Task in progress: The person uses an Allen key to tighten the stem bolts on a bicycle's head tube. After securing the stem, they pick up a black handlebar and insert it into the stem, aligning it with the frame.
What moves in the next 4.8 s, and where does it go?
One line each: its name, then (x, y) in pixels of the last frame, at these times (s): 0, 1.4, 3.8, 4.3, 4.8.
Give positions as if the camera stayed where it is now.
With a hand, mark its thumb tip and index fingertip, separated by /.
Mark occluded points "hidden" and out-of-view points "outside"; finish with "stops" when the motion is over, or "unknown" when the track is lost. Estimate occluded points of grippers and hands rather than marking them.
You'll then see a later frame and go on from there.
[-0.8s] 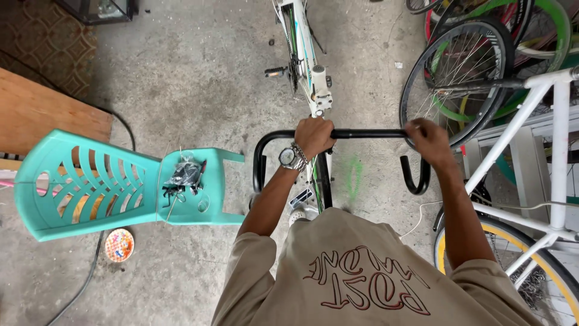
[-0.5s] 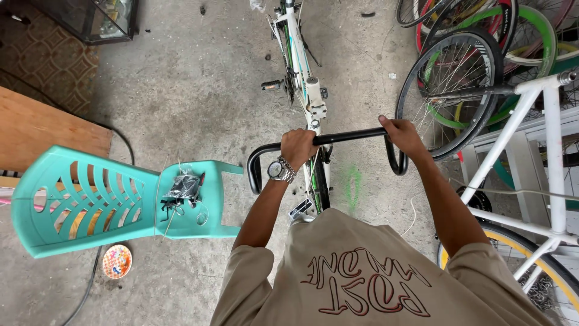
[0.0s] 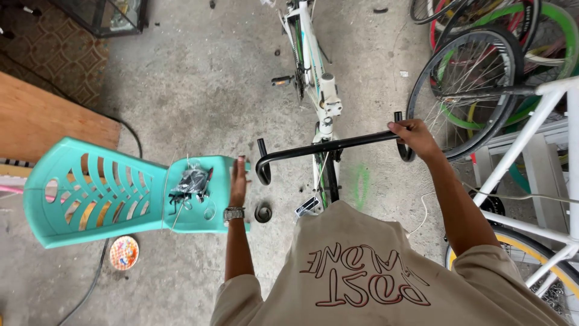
black drop handlebar: (331, 146) (454, 143) (387, 56) (387, 41) (379, 41)
left hand: (240, 155)/(242, 156) (394, 155)/(383, 162) (363, 123)/(349, 135) (380, 109)/(366, 120) (383, 110)/(374, 122)

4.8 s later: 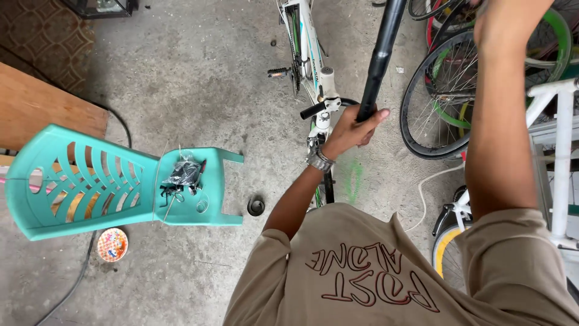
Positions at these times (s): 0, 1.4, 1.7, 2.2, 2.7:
black drop handlebar: (385, 45) (420, 168) (436, 165) (444, 163) (435, 155)
left hand: (385, 115)/(375, 127) (398, 134)/(385, 139) (408, 130)/(395, 136) (418, 124)/(406, 128) (399, 126)/(403, 114)
right hand: outside/(463, 17) (513, 155)/(494, 169) (531, 183)/(497, 195) (513, 198)/(486, 219) (475, 192)/(477, 212)

